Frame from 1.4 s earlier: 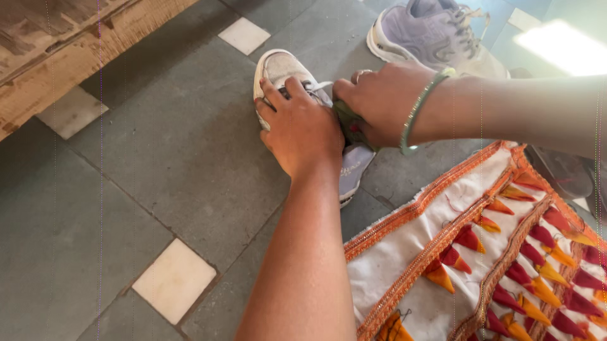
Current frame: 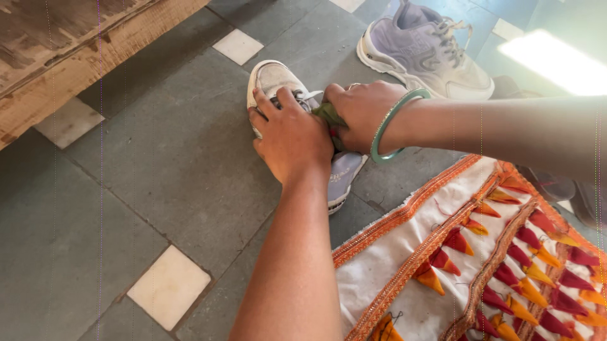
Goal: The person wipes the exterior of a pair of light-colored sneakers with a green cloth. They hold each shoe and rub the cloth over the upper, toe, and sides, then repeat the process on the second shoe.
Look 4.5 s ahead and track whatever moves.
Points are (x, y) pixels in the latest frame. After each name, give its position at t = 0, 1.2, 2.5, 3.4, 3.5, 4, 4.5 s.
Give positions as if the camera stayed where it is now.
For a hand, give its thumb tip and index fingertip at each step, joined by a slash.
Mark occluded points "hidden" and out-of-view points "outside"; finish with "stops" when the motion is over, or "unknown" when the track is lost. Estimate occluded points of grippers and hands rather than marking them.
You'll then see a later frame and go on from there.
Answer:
green cloth: (330, 118) (330, 109) (325, 103) (318, 101) (324, 104) (317, 102) (319, 106)
right hand: (337, 136)/(341, 101) (321, 118)/(340, 102) (318, 121)/(337, 100) (319, 117)/(335, 89) (319, 121)/(332, 90) (317, 119)/(330, 86) (318, 124)/(331, 92)

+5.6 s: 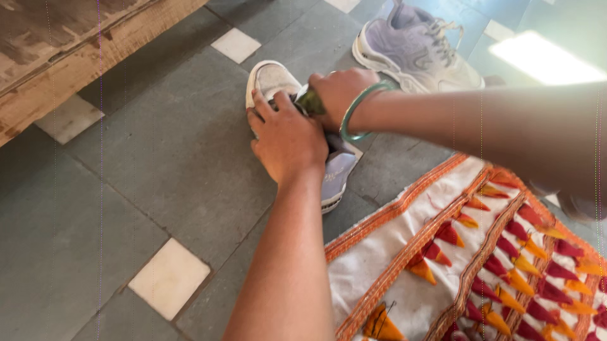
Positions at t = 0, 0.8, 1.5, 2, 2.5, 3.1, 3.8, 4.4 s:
green cloth: (310, 102) (316, 101) (321, 101) (322, 99) (323, 100) (321, 121) (316, 104) (328, 110)
lavender and white sneaker: (301, 136) (304, 134) (304, 131) (306, 127) (304, 127) (309, 153) (301, 134) (308, 137)
left hand: (309, 112)/(285, 98) (302, 111)/(279, 94) (300, 108)/(280, 92) (299, 105)/(280, 87) (297, 100)/(281, 86) (313, 129)/(290, 114) (310, 116)/(283, 99) (303, 111)/(285, 95)
right hand: (314, 122)/(320, 87) (315, 124)/(322, 91) (318, 123)/(324, 92) (318, 119)/(328, 90) (317, 121)/(329, 92) (320, 141)/(329, 109) (316, 124)/(327, 96) (321, 133)/(333, 98)

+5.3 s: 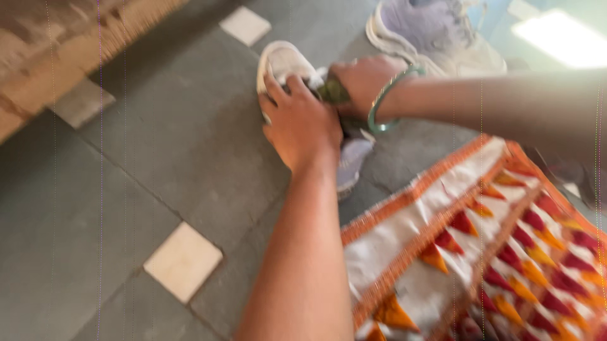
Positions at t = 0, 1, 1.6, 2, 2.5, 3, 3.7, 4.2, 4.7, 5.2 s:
green cloth: (332, 91) (325, 89) (323, 97) (324, 97) (325, 104) (326, 111) (326, 92) (327, 99) (325, 103) (331, 103)
lavender and white sneaker: (313, 119) (308, 117) (312, 130) (312, 130) (315, 136) (316, 143) (308, 122) (312, 129) stops
left hand: (316, 96)/(291, 81) (307, 94)/(287, 74) (323, 106)/(291, 86) (327, 111)/(295, 89) (324, 110)/(293, 92) (327, 122)/(296, 103) (314, 98)/(286, 81) (314, 109)/(290, 90) stops
right hand: (327, 116)/(339, 81) (322, 111)/(328, 75) (322, 116)/(333, 81) (324, 118)/(335, 82) (324, 120)/(331, 86) (326, 131)/(336, 98) (321, 114)/(332, 84) (324, 122)/(337, 88) (324, 122)/(332, 94) (327, 123)/(336, 94)

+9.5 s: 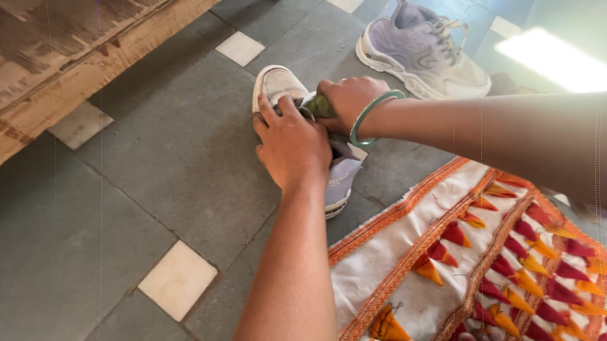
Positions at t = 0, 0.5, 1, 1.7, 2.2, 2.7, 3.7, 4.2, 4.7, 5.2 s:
green cloth: (321, 107) (321, 109) (331, 114) (340, 122) (345, 106) (271, 64) (266, 86) (283, 125) (303, 131) (303, 115)
lavender and white sneaker: (305, 141) (309, 144) (309, 141) (308, 142) (310, 141) (320, 159) (320, 159) (316, 153) (325, 150) (324, 150)
left hand: (311, 119)/(291, 104) (323, 120)/(291, 106) (308, 117)/(288, 102) (306, 115)/(287, 102) (309, 110)/(287, 99) (265, 40)/(250, 56) (269, 101)/(235, 81) (296, 139)/(259, 125) (313, 151)/(279, 134) (308, 120)/(283, 98)
right hand: (318, 128)/(328, 97) (320, 128)/(327, 94) (327, 133)/(337, 107) (332, 139)/(334, 112) (334, 91)/(351, 80) (292, 78)/(291, 13) (290, 79)/(292, 82) (315, 173)/(303, 114) (331, 152)/(311, 96) (339, 146)/(328, 105)

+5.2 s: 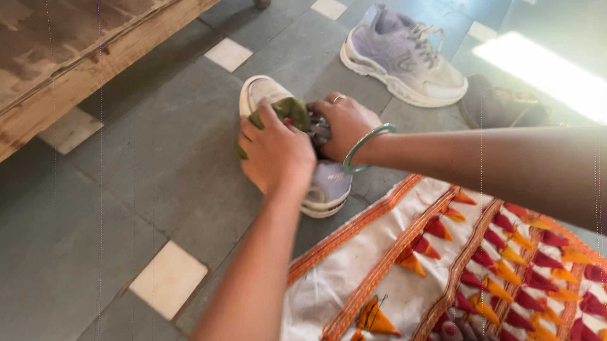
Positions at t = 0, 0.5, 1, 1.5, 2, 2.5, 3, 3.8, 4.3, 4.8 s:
green cloth: (283, 116) (286, 128) (281, 99) (271, 98) (285, 120) (276, 99) (296, 118) (290, 114) (280, 107) (299, 123)
left hand: (287, 120)/(263, 99) (291, 143)/(274, 120) (296, 101)/(265, 73) (290, 102)/(269, 78) (305, 139)/(282, 105) (290, 105)/(271, 83) (295, 142)/(286, 123) (280, 137)/(276, 116) (282, 118)/(261, 89) (299, 148)/(283, 118)
right hand: (318, 144)/(307, 105) (318, 147)/(305, 107) (323, 144)/(323, 120) (319, 148)/(314, 108) (317, 145)/(317, 107) (316, 150)/(312, 108) (316, 141)/(309, 105) stops

